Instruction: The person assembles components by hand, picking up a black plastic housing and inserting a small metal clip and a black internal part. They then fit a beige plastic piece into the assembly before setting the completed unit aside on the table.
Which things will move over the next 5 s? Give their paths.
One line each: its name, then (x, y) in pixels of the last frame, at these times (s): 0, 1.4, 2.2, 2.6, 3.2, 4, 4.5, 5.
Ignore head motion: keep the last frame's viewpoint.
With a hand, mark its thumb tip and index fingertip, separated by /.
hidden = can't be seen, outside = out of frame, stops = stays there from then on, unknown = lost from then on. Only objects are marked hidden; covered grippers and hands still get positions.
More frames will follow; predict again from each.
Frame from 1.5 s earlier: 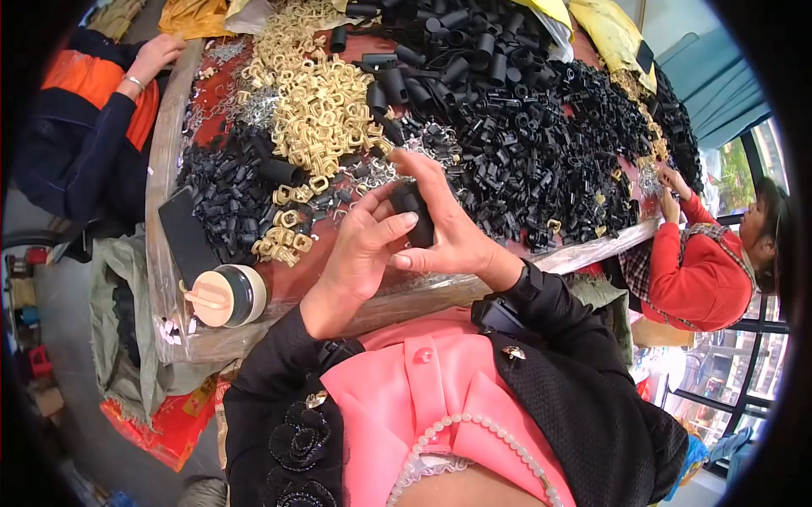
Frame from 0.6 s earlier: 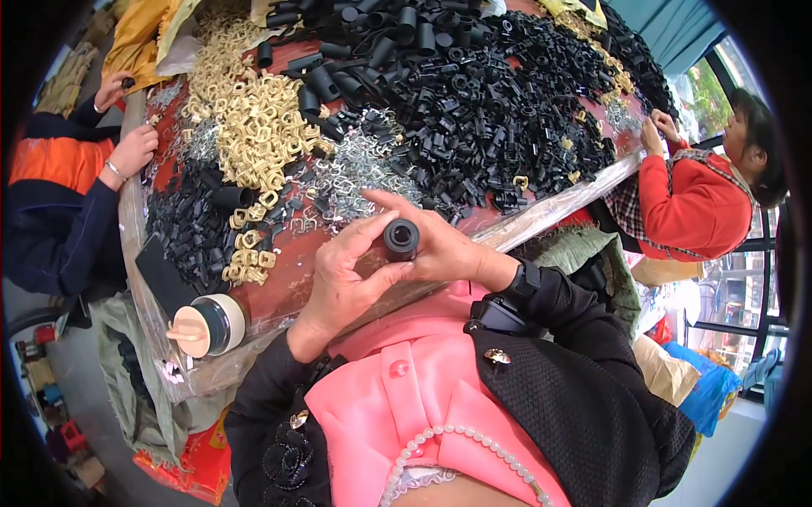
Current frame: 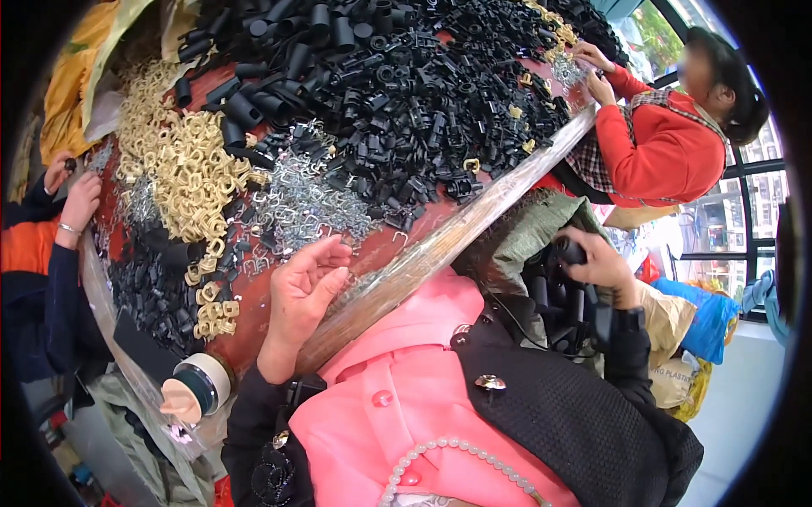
black plastic housing with stem: hidden (321, 263) (309, 279) (318, 281) (328, 289) (327, 300) (334, 295) (351, 292)
left hand: (341, 273)/(338, 239) (305, 258)/(296, 229) (327, 287)/(312, 239) (339, 294)/(345, 271) (356, 285)/(354, 274) (347, 287)/(343, 282) (333, 292)/(343, 279) (345, 295)/(358, 286)
right hand: (571, 269)/(560, 241) (385, 236)/(390, 230) (396, 243)/(392, 237) (391, 244)/(385, 237) (359, 269)/(354, 270) (356, 278)/(357, 283) (357, 289)/(356, 284) (367, 301)/(362, 301)

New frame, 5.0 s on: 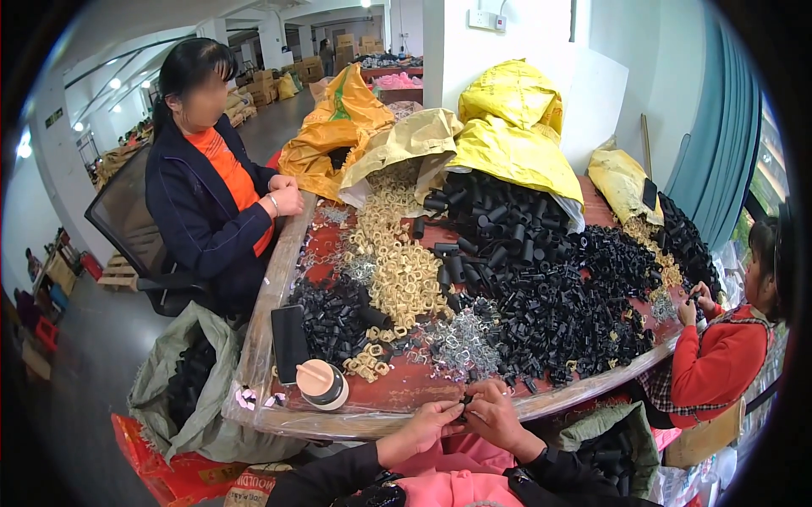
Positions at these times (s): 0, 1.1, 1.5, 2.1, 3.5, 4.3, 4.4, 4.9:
black plastic housing with stem: (464, 404) (469, 415) (473, 396) (454, 384) (437, 388) (461, 374) (463, 375) (468, 381)
left hand: (459, 405)/(468, 406) (464, 413)/(474, 413) (462, 397)/(470, 397) (444, 385)/(454, 385) (427, 388)/(437, 387) (452, 378)/(461, 371) (454, 379)/(463, 372) (459, 384)/(468, 380)
right hand: (471, 413)/(470, 409) (477, 420)/(478, 417) (476, 404)/(480, 401) (530, 358)/(531, 355) (456, 341)/(455, 334) (477, 375)/(479, 368) (480, 375)/(481, 372) (491, 385)/(491, 389)

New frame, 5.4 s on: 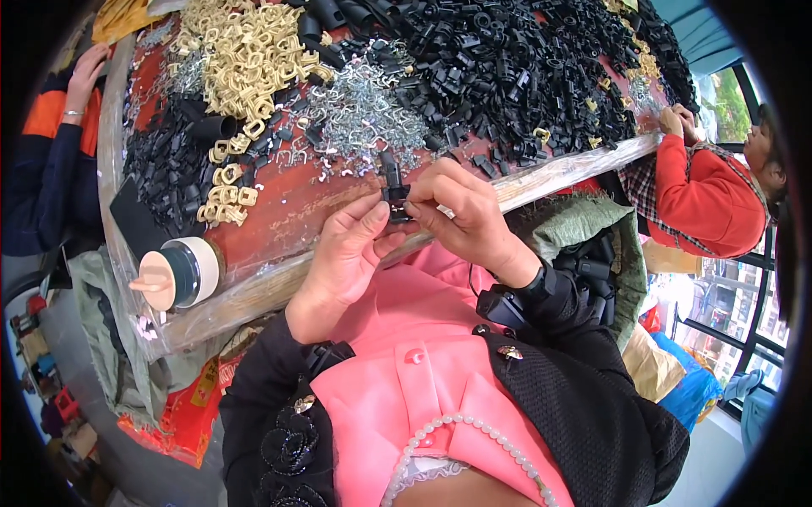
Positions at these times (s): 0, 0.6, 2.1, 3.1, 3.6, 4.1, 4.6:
black plastic housing with stem: (396, 196) (401, 214) (390, 188) (410, 213) (399, 216) (399, 208) (391, 211)
beige plastic piece: (542, 134) (542, 134) (416, 201) (414, 226) (399, 227) (400, 219) (393, 223)
left hand: (380, 208)/(398, 196) (390, 225)/(403, 212) (384, 206)/(396, 185) (397, 229)/(410, 213) (387, 227)/(401, 221) (388, 218)/(401, 213) (382, 224)/(396, 216)
right hand: (414, 205)/(421, 199) (415, 232)/(420, 219) (418, 208)/(411, 203) (421, 218)/(429, 210) (501, 173)/(528, 160) (484, 145)/(497, 139) (503, 123)/(493, 119)

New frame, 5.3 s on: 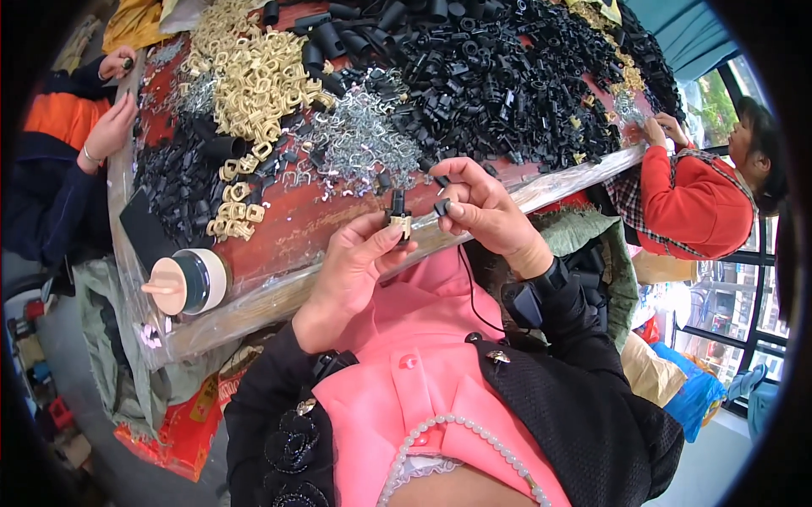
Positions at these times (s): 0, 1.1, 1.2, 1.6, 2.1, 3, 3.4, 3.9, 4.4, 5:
black plastic housing with stem: (398, 215) (393, 222) (386, 219) (387, 206) (392, 209) (382, 211) (375, 212) (386, 236) (392, 242) (384, 241)
beige plastic piece: (401, 227) hidden hidden hidden hidden hidden (363, 214) (385, 234) hidden hidden
black plastic cylinder shell: hidden hidden hidden hidden (393, 6) (391, 46) (410, 195) (417, 234) (418, 243) (413, 255)
left hand: (392, 228)/(401, 219) (379, 225)/(397, 220) (372, 220)/(393, 218) (376, 217)/(388, 222) (379, 218)/(387, 209) (363, 210)/(369, 201) (361, 210)/(370, 199) (391, 241)/(393, 225) (388, 236)/(390, 225) (398, 255)/(395, 224)
right hand: (452, 206)/(435, 174) (390, 232)/(388, 208) (384, 236)/(384, 213) outside (388, 13)/outside (381, 62)/(378, 30) (402, 228)/(391, 181) (405, 215)/(394, 198) (413, 200)/(393, 207) (411, 281)/(378, 213)

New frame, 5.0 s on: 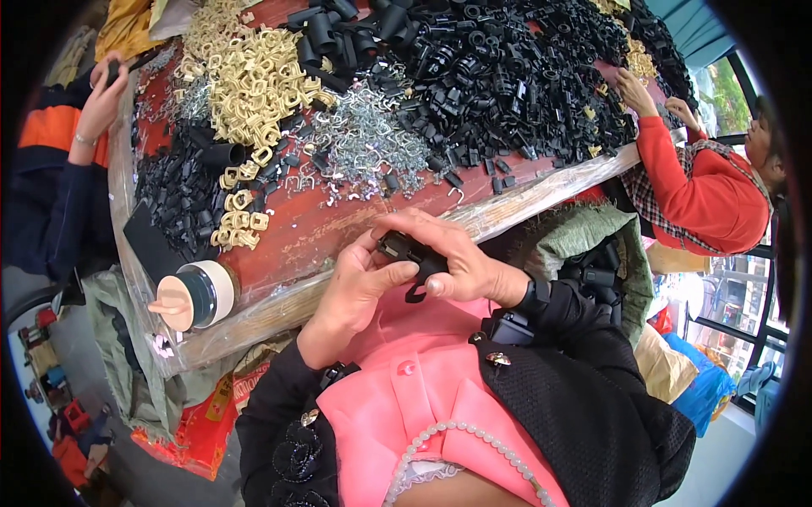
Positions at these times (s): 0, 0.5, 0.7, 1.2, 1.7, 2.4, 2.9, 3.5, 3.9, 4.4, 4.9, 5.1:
black plastic housing with stem: (395, 247) (399, 231) (403, 231) hidden hidden hidden hidden hidden hidden hidden hidden hidden
black plastic cylinder shell: (425, 261) (420, 249) (425, 248) (429, 249) (415, 281) hidden hidden hidden hidden hidden hidden hidden
black plastic housing with stem: hidden hidden hidden hidden hidden hidden (527, 148) (392, 226) (376, 218) (387, 200) (375, 198) (368, 195)
left hand: (410, 261)/(406, 226) (406, 247)/(400, 210) (405, 247)/(398, 207) (415, 253)/(397, 205) (379, 205)/(408, 179) (424, 209)/(445, 200) (415, 223)/(426, 208) (384, 228)/(401, 218) (401, 222)/(397, 220) (406, 197)/(402, 193) (399, 190)/(393, 201) (394, 187)/(396, 198)
right hand: (423, 292)/(387, 219) (439, 257)/(387, 202) (466, 230)/(396, 190) (466, 231)/(405, 202) (428, 300)/(388, 266) (604, 278)/(616, 259) (523, 157)/(527, 140) (446, 188)/(440, 177) (429, 195)/(431, 187) (415, 193)/(412, 199) (413, 204)/(420, 200) (443, 168)/(445, 162)

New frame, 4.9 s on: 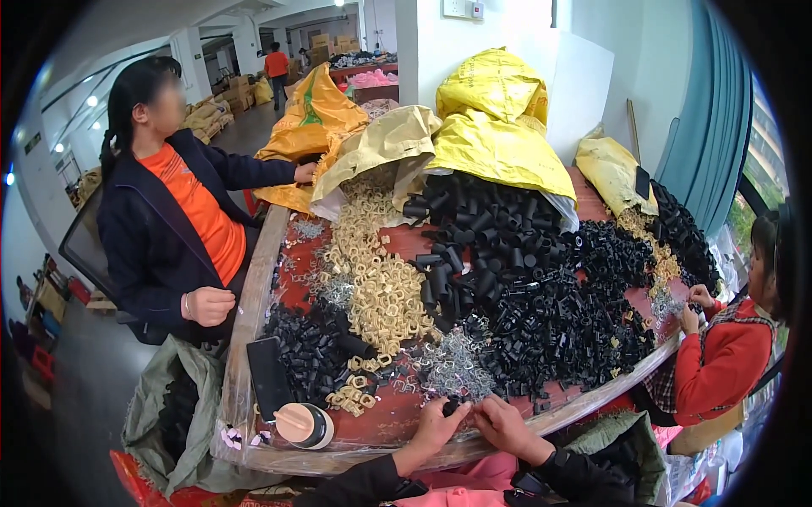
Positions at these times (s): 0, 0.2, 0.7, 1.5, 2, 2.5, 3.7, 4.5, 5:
black plastic housing with stem: (450, 407) (447, 404) (451, 410) (458, 417) (462, 432) (459, 427) (417, 405) (419, 404) (436, 419)
small metal U-clip: hidden hidden hidden hidden hidden hidden (448, 369) (438, 403) (447, 422)
left hand: (468, 404)/(462, 411) (466, 402)/(465, 410) (467, 406)/(467, 413) (448, 416)/(461, 412) (454, 429)/(468, 427) (452, 435)/(463, 432) (409, 411)/(419, 405) (409, 410)/(422, 401) (422, 420)/(439, 416)
right hand: (476, 415)/(481, 413) (500, 393)/(502, 389) (477, 418)/(478, 414) (484, 422)/(482, 415) (472, 437)/(471, 432) (462, 440)/(464, 435) (448, 367)/(449, 379) (442, 403)/(445, 412) (453, 420)/(452, 423)

